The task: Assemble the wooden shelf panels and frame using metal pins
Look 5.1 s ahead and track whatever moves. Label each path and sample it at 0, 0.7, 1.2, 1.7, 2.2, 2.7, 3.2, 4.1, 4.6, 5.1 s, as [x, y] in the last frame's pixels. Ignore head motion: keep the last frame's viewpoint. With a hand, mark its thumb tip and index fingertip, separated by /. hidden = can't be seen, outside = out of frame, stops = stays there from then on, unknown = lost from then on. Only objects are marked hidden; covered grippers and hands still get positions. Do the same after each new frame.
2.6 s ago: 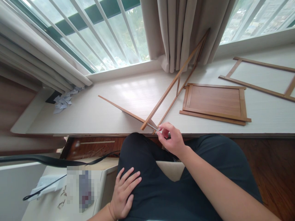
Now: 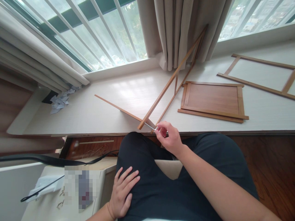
right hand: [157, 131]/[157, 127] [157, 131]/[158, 128] [157, 131]/[157, 128] [157, 131]/[156, 130] [157, 130]/[156, 131] [156, 131]/[155, 133] [155, 130]/[153, 135] [156, 127]/[151, 136] [156, 126]/[153, 130] [157, 129]/[155, 127]

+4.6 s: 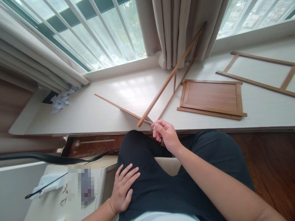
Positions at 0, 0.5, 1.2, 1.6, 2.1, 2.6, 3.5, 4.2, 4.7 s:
right hand: [155, 124]/[152, 128] [156, 127]/[154, 124] [155, 131]/[151, 127] [154, 131]/[152, 127] [154, 130]/[153, 127] [154, 129]/[153, 127] [156, 126]/[154, 127] [158, 126]/[156, 123] [157, 128]/[156, 125]

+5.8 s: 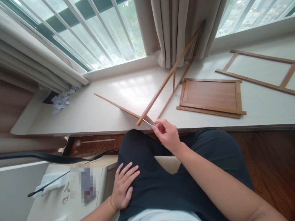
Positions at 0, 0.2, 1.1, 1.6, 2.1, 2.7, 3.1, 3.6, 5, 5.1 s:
right hand: [154, 127]/[155, 125] [154, 127]/[154, 126] [155, 128]/[152, 131] [154, 130]/[153, 123] [153, 130]/[151, 125] [153, 128]/[152, 126] [153, 127]/[152, 125] [153, 128]/[153, 126] stops

